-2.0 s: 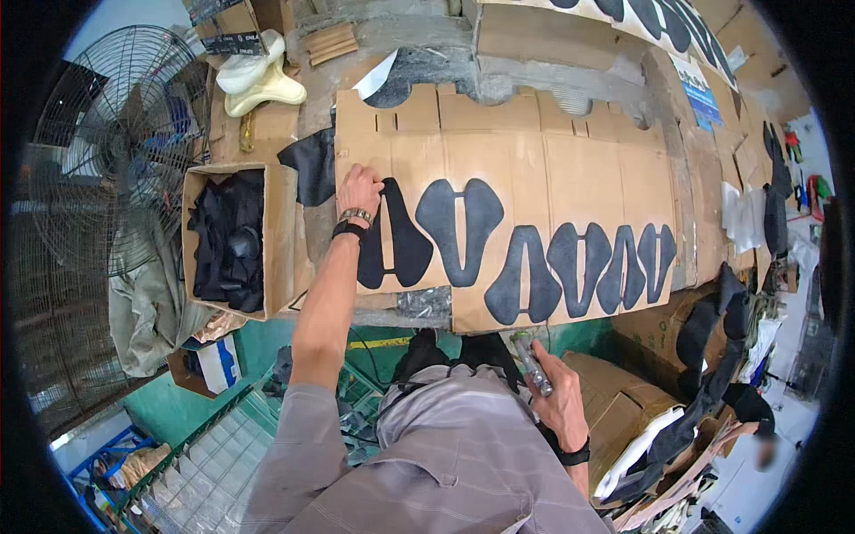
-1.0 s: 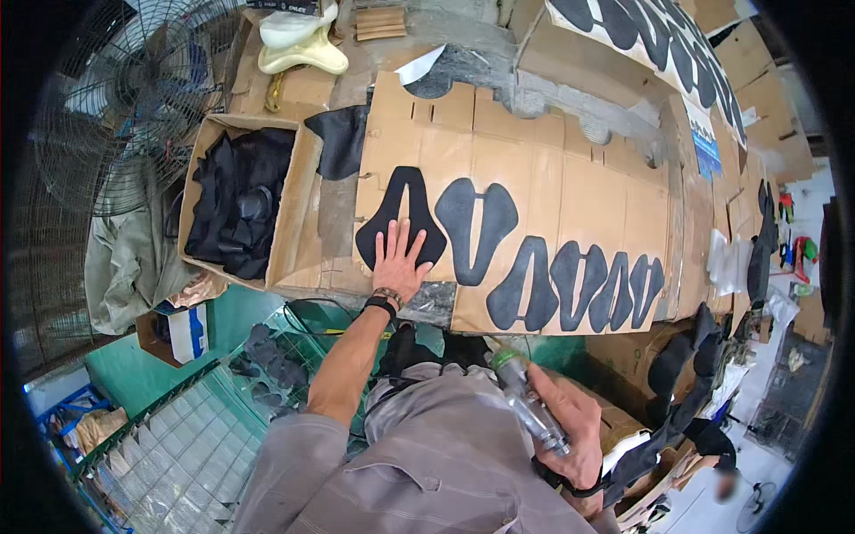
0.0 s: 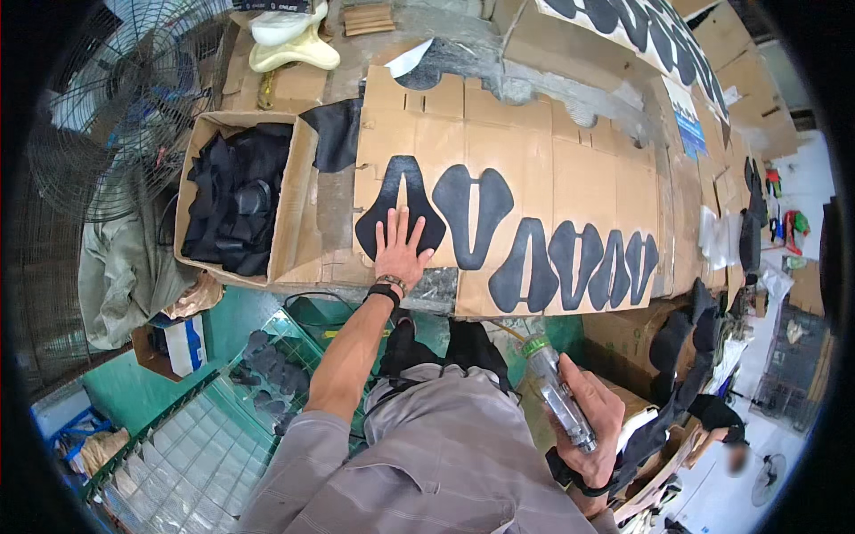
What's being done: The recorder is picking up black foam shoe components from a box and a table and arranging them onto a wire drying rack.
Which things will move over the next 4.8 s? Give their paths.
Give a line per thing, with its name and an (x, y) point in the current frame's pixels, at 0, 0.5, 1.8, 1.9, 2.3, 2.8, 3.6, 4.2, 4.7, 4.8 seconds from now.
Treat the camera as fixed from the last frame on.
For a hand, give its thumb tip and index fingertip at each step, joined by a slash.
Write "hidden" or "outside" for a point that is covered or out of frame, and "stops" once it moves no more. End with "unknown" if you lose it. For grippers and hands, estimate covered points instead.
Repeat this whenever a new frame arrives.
metal spray gun with green nozzle: (558, 395) (559, 404) (563, 398) (553, 407) (566, 390) (560, 387) (580, 376) (571, 394) (570, 391) (567, 388)
right hand: (554, 417)/(565, 359) (562, 423)/(566, 375) (559, 414)/(554, 375) (559, 419)/(552, 378) (567, 408)/(566, 363) (561, 405)/(557, 358) (572, 390)/(582, 347) (570, 404)/(573, 365) stops

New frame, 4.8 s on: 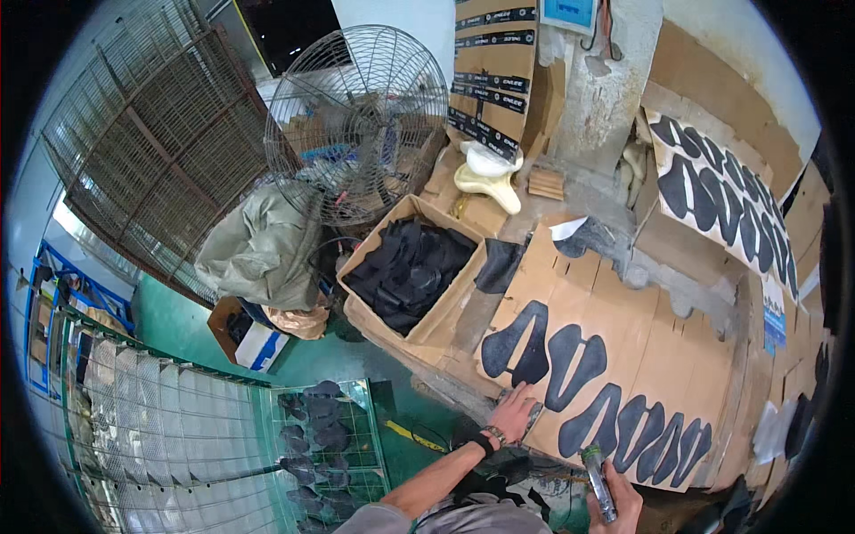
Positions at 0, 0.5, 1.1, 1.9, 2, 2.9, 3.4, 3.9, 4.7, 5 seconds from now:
metal spray gun with green nozzle: (600, 483) (610, 469) (602, 486) (604, 491) (602, 499) (608, 470) (579, 487) (578, 499) (599, 498) (598, 500)
left hand: (526, 414)/(532, 400) (514, 414)/(519, 400) (478, 444)/(479, 436) (487, 413)/(486, 404) (486, 410)/(485, 399) (480, 414)/(485, 400) stops
right hand: (598, 501)/(606, 471) (603, 487)/(620, 444) (599, 503)/(608, 464) (595, 508)/(611, 471) (594, 510)/(610, 475) (601, 489)/(619, 444) (579, 501)/(585, 461) (572, 514)/(582, 476) (591, 511)/(606, 476) (594, 514)/(606, 477)

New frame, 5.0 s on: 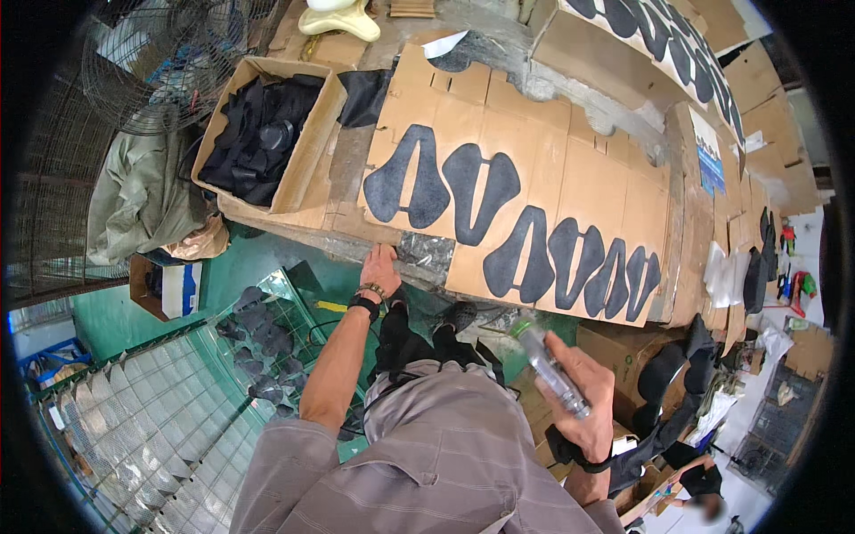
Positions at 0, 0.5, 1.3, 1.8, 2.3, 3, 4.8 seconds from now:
metal spray gun with green nozzle: (549, 368) (550, 381) (527, 347) (525, 320) (527, 310) (518, 297) hidden
left hand: (392, 272)/(391, 255) (390, 272)/(391, 255) (390, 276)/(391, 263) (360, 229)/(360, 222) (284, 149)/(266, 139) (291, 146)/(267, 146) (238, 113)/(238, 107)
right hand: (549, 385)/(551, 337) (542, 399)/(545, 355) (514, 368)/(523, 322) (514, 339)/(531, 297) (523, 329)/(531, 286) (525, 315)/(519, 278) unknown

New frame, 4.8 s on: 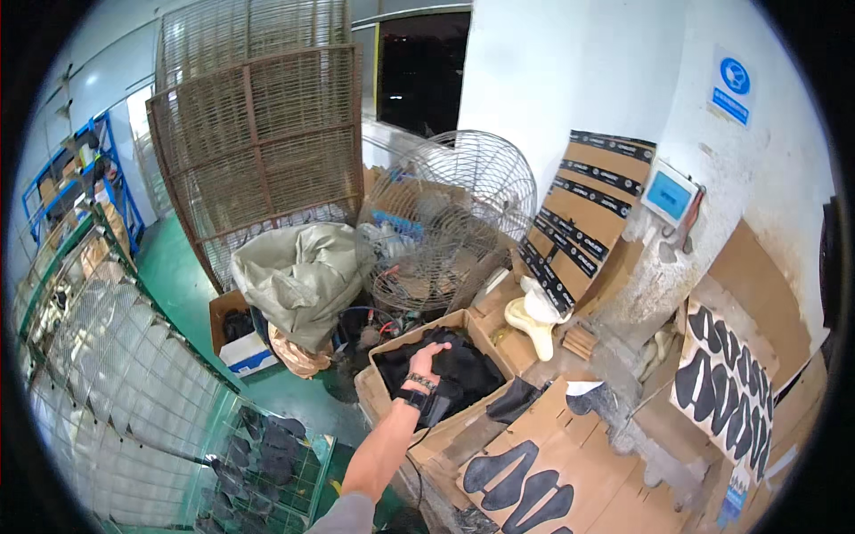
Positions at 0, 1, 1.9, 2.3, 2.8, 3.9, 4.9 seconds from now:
black foam piece with cutout: (452, 360) (459, 378) (463, 371) (469, 377) (476, 373) (552, 412) (557, 437)
left hand: (437, 344)/(439, 339) (452, 380)/(459, 387) (454, 352)/(460, 360) (447, 359)/(464, 361) (453, 342)/(485, 351) (552, 385)/(563, 388) (564, 413)/(559, 428)

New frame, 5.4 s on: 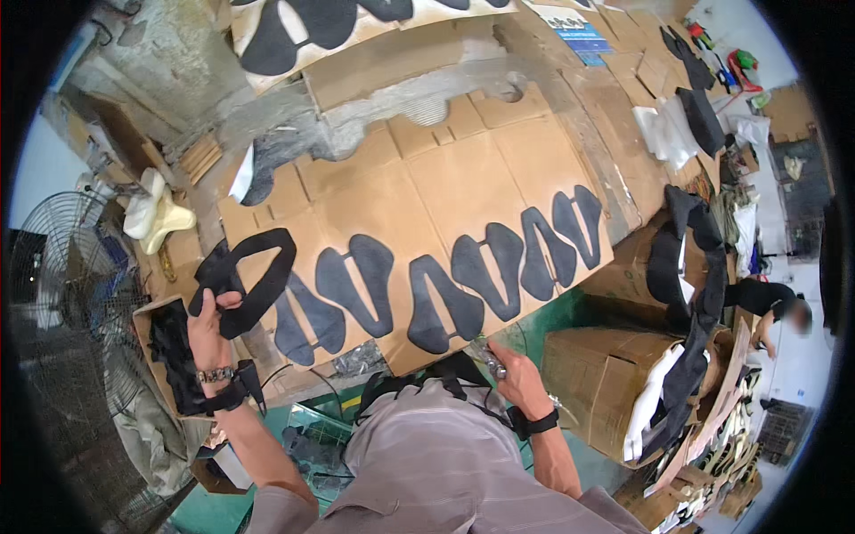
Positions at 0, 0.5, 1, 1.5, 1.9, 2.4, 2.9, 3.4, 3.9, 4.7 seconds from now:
metal spray gun with green nozzle: (492, 359) (492, 359) (494, 359) (492, 360) (486, 362) (457, 399) (402, 415) (392, 425) (391, 415) (374, 422)
black foam piece with cutout: (246, 280) (238, 303) (232, 315) (181, 314) (189, 348) hidden hidden hidden hidden hidden
left hand: (205, 290)/(225, 292) (214, 296)/(228, 297) (211, 311)/(227, 315) (141, 336)/(163, 333) (210, 374)/(197, 377) (219, 384)/(213, 390) (216, 385)/(217, 392) (215, 385)/(219, 397) (213, 383)/(219, 389) (218, 378)/(234, 385)
right hand: (503, 374)/(492, 345) (500, 371)/(494, 344) (499, 371)/(493, 344) (500, 371)/(492, 344) (494, 375)/(484, 349) (455, 403)/(447, 387) (409, 418)/(389, 407) (397, 430)/(383, 418) (399, 421)/(383, 407) (384, 429)/(363, 408)

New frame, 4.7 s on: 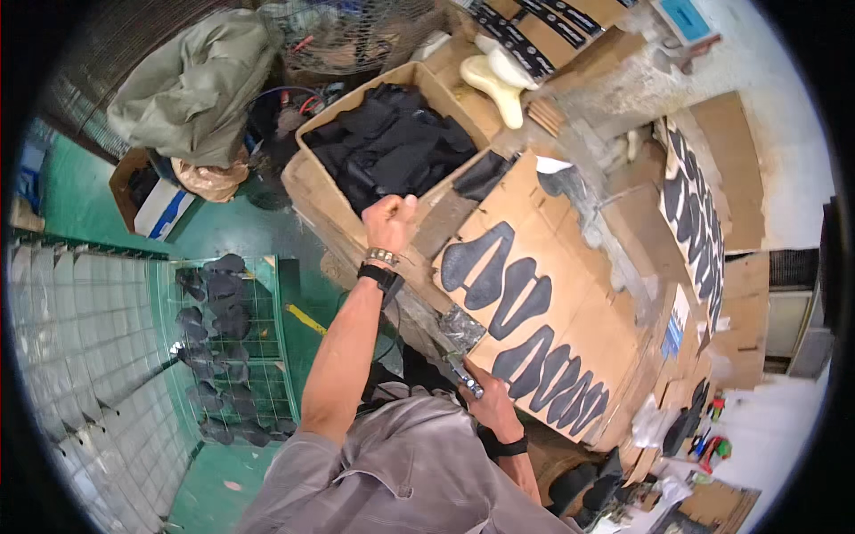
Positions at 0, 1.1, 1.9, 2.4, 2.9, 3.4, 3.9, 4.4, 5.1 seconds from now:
metal spray gun with green nozzle: (464, 376) (467, 381) (472, 382) (467, 382) (469, 384) (475, 383) (475, 379) (472, 375) (451, 187)
left hand: (414, 198)/(404, 217) (394, 186)/(394, 187) (396, 188)/(396, 190) (385, 175)/(391, 202) (389, 183)/(385, 193) (356, 172)/(393, 199) (365, 224)/(375, 227) (361, 282)/(353, 267) (453, 286)/(450, 257)
right hand: (465, 389)/(469, 361) (472, 394)/(475, 365) (474, 395)/(479, 366) (468, 395)/(476, 366) (469, 396)/(478, 366) (473, 397)/(478, 371) (475, 392)/(483, 367) (470, 389)/(477, 363) (466, 259)/(510, 196)

